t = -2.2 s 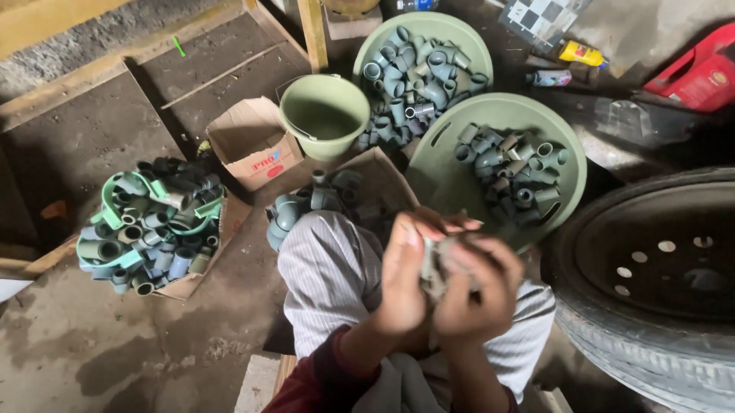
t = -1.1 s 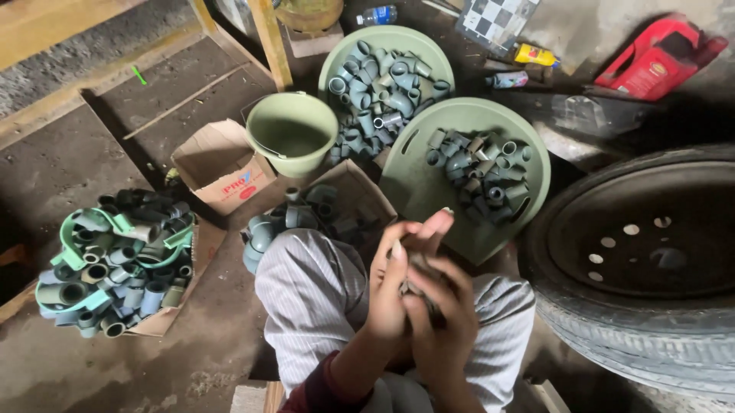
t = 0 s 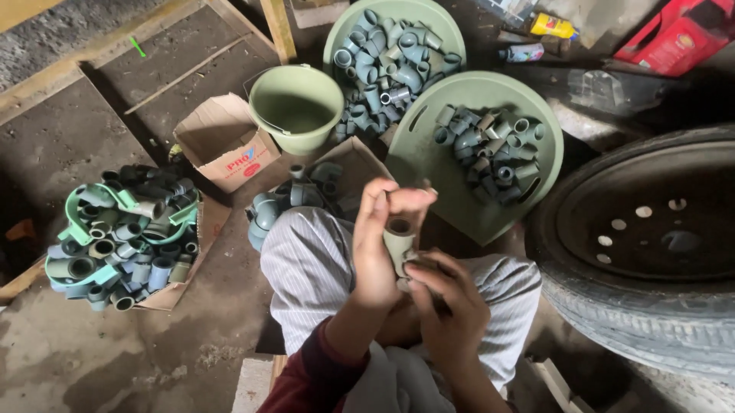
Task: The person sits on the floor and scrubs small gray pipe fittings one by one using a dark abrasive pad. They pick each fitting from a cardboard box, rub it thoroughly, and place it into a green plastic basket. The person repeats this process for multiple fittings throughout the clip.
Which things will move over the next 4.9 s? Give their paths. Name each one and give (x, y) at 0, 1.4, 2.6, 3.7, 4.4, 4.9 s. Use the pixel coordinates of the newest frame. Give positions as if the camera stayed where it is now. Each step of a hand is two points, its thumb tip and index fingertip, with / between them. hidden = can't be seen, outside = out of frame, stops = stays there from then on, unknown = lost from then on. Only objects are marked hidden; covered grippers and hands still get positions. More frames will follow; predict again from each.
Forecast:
dark abrasive pad: (418, 273) (406, 284) (415, 270) (490, 271) (429, 247) (450, 254)
gray-green pipe fitting: (400, 244) (389, 274) (383, 261) (406, 261) (409, 258) (413, 262)
left hand: (378, 200)/(396, 190) (374, 239)/(401, 224) (356, 239)/(381, 244) (429, 264)/(415, 215) (419, 263)/(415, 243) (435, 254)/(419, 254)
right hand: (414, 277)/(412, 268) (405, 277)/(398, 266) (412, 261)/(405, 249) (533, 271)/(536, 258) (427, 261)/(406, 264) (447, 273)/(450, 281)

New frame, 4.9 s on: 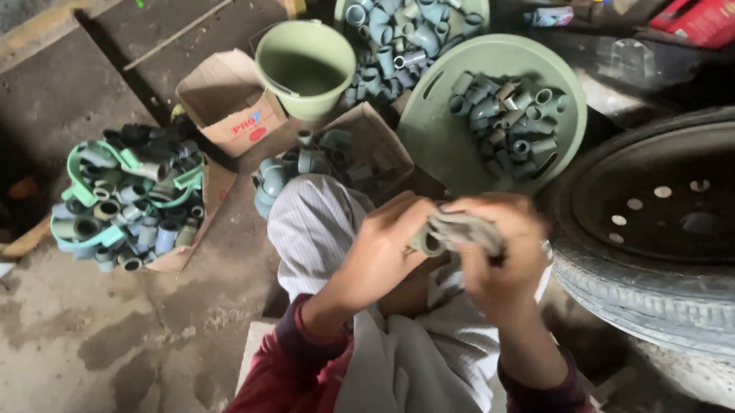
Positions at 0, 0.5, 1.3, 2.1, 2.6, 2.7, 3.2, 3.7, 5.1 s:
dark abrasive pad: (469, 232) (453, 263) (445, 306) (434, 260) (442, 266) (440, 270) (473, 252) (466, 242) (467, 248)
gray-green pipe fitting: (428, 239) (428, 258) (423, 227) (409, 221) (402, 233) (404, 232) (422, 233) stops
left hand: (452, 231)/(436, 231) (447, 253)/(433, 251) (446, 218)/(433, 214) (397, 201)/(427, 216) (389, 228)/(411, 225) (392, 229)/(414, 226) (430, 251)/(419, 208) (431, 239)/(429, 202) (430, 244)/(438, 211)
right hand: (465, 251)/(468, 259) (452, 276)/(453, 268) (455, 301)/(448, 258) (422, 242)/(441, 240) (431, 248)/(432, 249) (428, 254)/(431, 249) (450, 253)/(477, 248) (448, 243)/(472, 242) (448, 245)/(464, 227)

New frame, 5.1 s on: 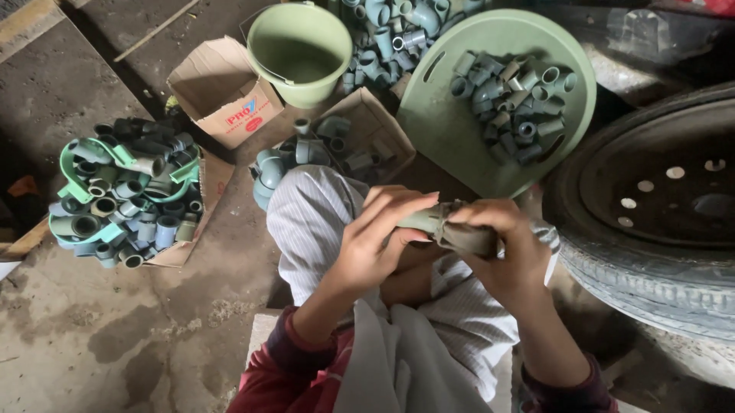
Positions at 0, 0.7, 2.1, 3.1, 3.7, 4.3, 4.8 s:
dark abrasive pad: (469, 235) (416, 278) (483, 185) (441, 199) (346, 263) (357, 286) (342, 297)
gray-green pipe fitting: (424, 221) (367, 206) hidden hidden hidden hidden hidden
gray-green pipe coupling: hidden hidden hidden (435, 165) (329, 236) (338, 262) (314, 279)
gray pipe tee fitting: hidden hidden hidden (198, 280) (198, 280) (212, 269) (349, 123)
left hand: (429, 234)/(436, 199) (373, 202)/(366, 195) (456, 165)/(461, 157) (429, 157)/(420, 149) (257, 252)/(246, 250) (238, 277)/(219, 264) (357, 152)/(362, 130)
right hand: (449, 233)/(465, 214) (410, 245)/(409, 242) (486, 154)/(491, 162) (437, 174)/(440, 183) (341, 221)/(344, 233) (342, 251)/(352, 246) (322, 274)/(325, 263)

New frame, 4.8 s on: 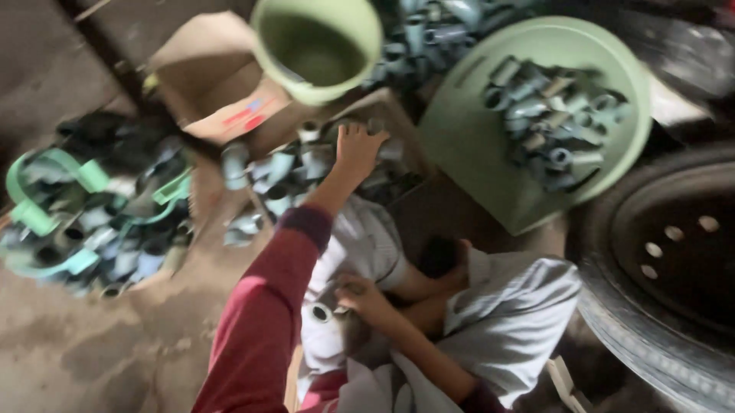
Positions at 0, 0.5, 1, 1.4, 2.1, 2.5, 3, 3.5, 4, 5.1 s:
dark abrasive pad: (354, 327) (359, 320) (361, 322) (363, 318) (350, 305) (417, 242) (438, 161) (392, 225) (378, 236) (307, 265)
gray-green pipe coupling: (325, 307) (335, 298) (345, 292) (348, 289) (328, 302) (336, 307) hidden hidden hidden hidden
large blue-gray pipe elbow: (234, 166) (234, 166) (240, 160) (228, 155) (403, 120) (395, 143) (397, 172) (387, 150) (393, 164) (393, 164)
blue-gray pipe elbow: (242, 229) (242, 229) (242, 229) (242, 229) (242, 229) (242, 229) (242, 229) (242, 229) (240, 233) (279, 231)
left hand: (377, 161)/(385, 136) (364, 135)/(363, 113) (244, 167)/(222, 158) (238, 162)/(214, 153) (395, 120)/(405, 94) (379, 146)/(394, 115) (376, 166)/(382, 146) (390, 159)/(374, 141) (255, 226)/(238, 208) (243, 261)/(243, 223)
right hand: (333, 301)/(335, 286) (342, 288)/(339, 292) (357, 276)/(343, 291) (353, 279)/(343, 288) (331, 310)/(343, 308) (418, 243)/(432, 214) (432, 161)/(437, 144) (408, 205)/(407, 198) (386, 194)/(383, 207) (317, 274)/(323, 230)

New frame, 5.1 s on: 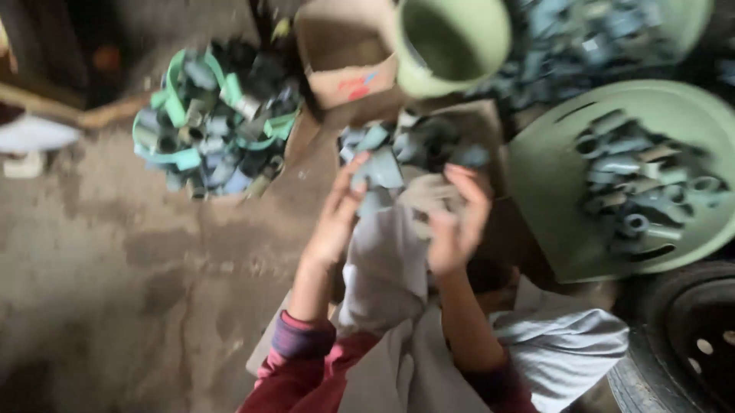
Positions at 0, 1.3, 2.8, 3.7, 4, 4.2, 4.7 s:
dark abrasive pad: (430, 201) (494, 321) outside (577, 367) (523, 337) (474, 312) (473, 208)
gray-green pipe coupling: hidden (416, 295) (531, 365) (510, 321) (495, 305) (461, 257) (459, 162)
blue-gray pipe elbow: (377, 178) (477, 109) stops
left hand: (360, 183)/(366, 154) (432, 283)/(428, 279) outside (555, 327)/(612, 300) (528, 311)/(566, 323) (482, 235)/(495, 236) (469, 163)/(462, 150)
right hand: (438, 210)/(454, 175) (483, 282)/(476, 272) outside (573, 362)/(582, 343) (554, 311)/(526, 294) (501, 261)/(474, 262) (486, 163)/(483, 169)

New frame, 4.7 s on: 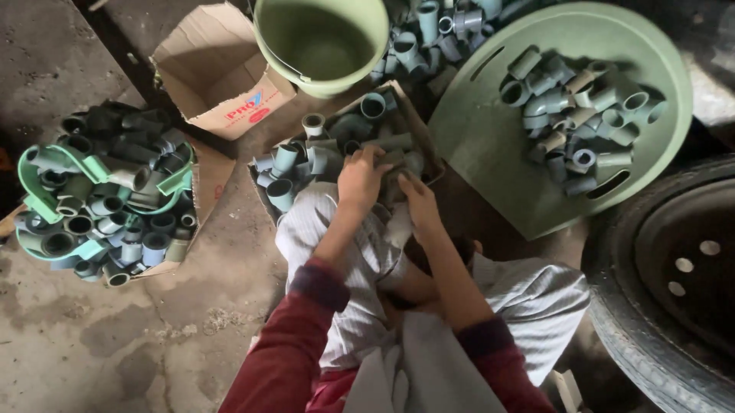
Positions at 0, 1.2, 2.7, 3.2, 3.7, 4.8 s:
dark abrasive pad: (399, 218) hidden (472, 393) (510, 406) (488, 407) (467, 409)
small gray pipe elbow: (580, 184) (589, 171) (460, 391) outside outside outside
left hand: (389, 167)/(379, 155) (590, 166)/(578, 176) (390, 345)/(465, 375) outside/(454, 393) outside outside/(483, 351)
right hand: (392, 172)/(401, 172) (564, 169)/(580, 175) outside (534, 385)/(530, 380) outside outside

